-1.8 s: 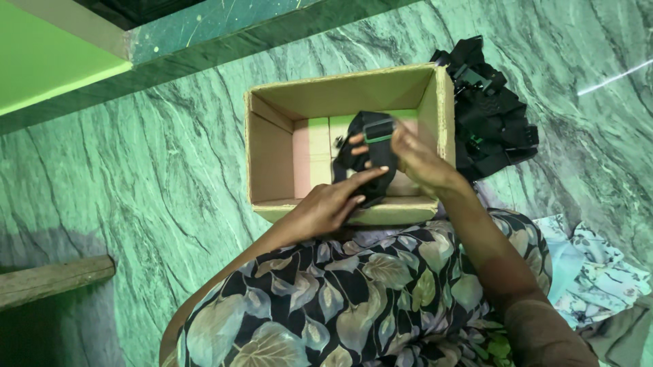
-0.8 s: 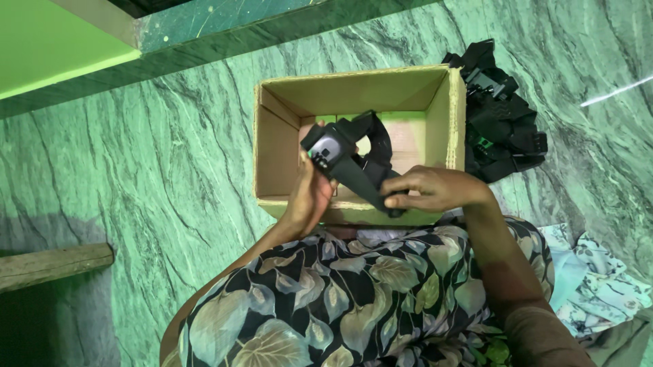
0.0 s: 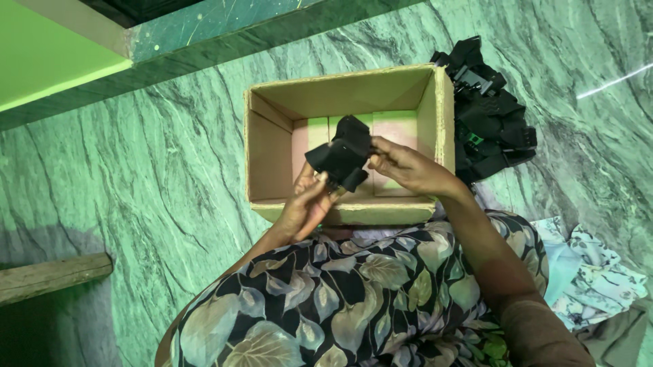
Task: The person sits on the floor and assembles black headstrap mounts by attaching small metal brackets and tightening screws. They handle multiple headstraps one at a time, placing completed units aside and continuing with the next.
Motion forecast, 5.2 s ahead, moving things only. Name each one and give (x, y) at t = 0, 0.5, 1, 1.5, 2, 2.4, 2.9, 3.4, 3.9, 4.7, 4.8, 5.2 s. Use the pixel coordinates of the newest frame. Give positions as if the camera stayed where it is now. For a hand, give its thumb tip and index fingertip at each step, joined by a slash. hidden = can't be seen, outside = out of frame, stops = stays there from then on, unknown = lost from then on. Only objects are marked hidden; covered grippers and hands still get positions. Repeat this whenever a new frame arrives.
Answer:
cardboard box: (349, 145) (349, 145) (349, 145) (349, 145) (347, 146) (348, 139) (298, 102) (306, 128) (227, 108) (322, 125) (332, 134) (349, 143)
black headstrap mount: (342, 155) (357, 146) (404, 112) (562, 67) (493, 81) (496, 83) (500, 85) (499, 84) (501, 81) (529, 70) (548, 66) (537, 61)
left hand: (326, 176)/(327, 145) (338, 177)/(342, 153) (349, 192)/(354, 181) (354, 201)/(362, 193) (346, 227)/(351, 207) (343, 211)/(352, 200) (261, 144)/(259, 133) (245, 166)/(260, 154) (184, 147)/(189, 138) (330, 190)/(330, 180) (342, 206)/(343, 193) (358, 222)/(362, 197)
right hand: (370, 162)/(357, 148) (375, 166)/(371, 123) (419, 144)/(466, 93) (577, 72)/(625, 62) (467, 97)/(485, 79) (465, 105)/(480, 85) (463, 108)/(474, 88) (463, 107)/(473, 89) (467, 105)/(477, 86) (551, 59)/(570, 43) (577, 58)/(599, 44) (503, 111)/(551, 74)

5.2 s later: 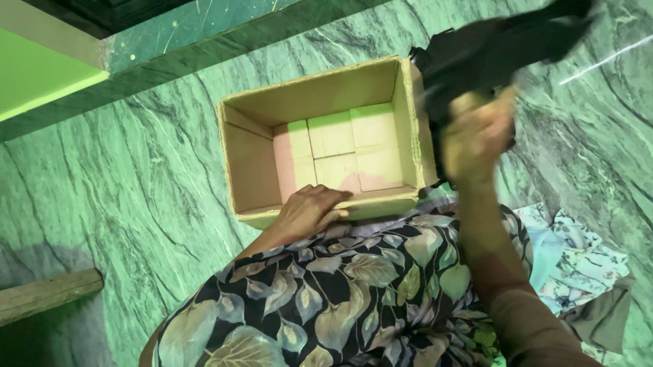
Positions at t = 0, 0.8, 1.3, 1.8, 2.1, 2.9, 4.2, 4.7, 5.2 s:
black headstrap mount: (500, 51) (347, 139) (338, 169) (323, 173) (324, 172) (318, 167) (338, 171) (322, 175) (322, 178)
left hand: (341, 218)/(344, 194) (311, 164)/(306, 155) (333, 181)/(334, 182) (316, 174)/(323, 179) (314, 173)/(321, 180) (331, 188)/(318, 173) (325, 184)/(327, 173) (300, 167)/(314, 163) (301, 168)/(315, 164)
right hand: (470, 101)/(515, 63) (356, 149)/(361, 134) (355, 165)/(352, 156) (344, 186)/(336, 169) (343, 181)/(339, 169) (348, 172)/(342, 162) (341, 172)/(347, 139) (336, 179)/(333, 138) (339, 174)/(333, 138)

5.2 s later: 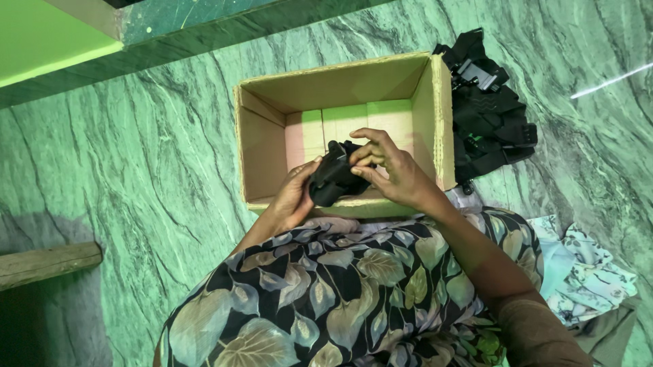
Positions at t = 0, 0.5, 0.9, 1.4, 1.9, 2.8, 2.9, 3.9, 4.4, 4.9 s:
black headstrap mount: (338, 173) (335, 154) (357, 154) (357, 157) (347, 150) hidden hidden hidden hidden hidden
black headstrap mount: hidden hidden (484, 119) (492, 109) (384, 132) (348, 159) (348, 159) (341, 162) (349, 159) (345, 159)
left hand: (316, 162)/(330, 159) (310, 160)/(320, 155) (323, 162)/(337, 156) (325, 162)/(340, 165) (332, 163)/(354, 164) (343, 174)/(346, 170) (344, 172)/(345, 171) (329, 163)/(337, 178) (338, 172)/(344, 178) (333, 168)/(322, 141)
right hand: (356, 171)/(354, 134) (495, 77)/(505, 60) (460, 118)/(477, 115) (515, 72)/(517, 79) (397, 167)/(392, 156) (365, 152)/(370, 138) (366, 151)/(372, 139) (365, 166)/(361, 151) (367, 157)/(373, 137) (363, 157)/(369, 140)

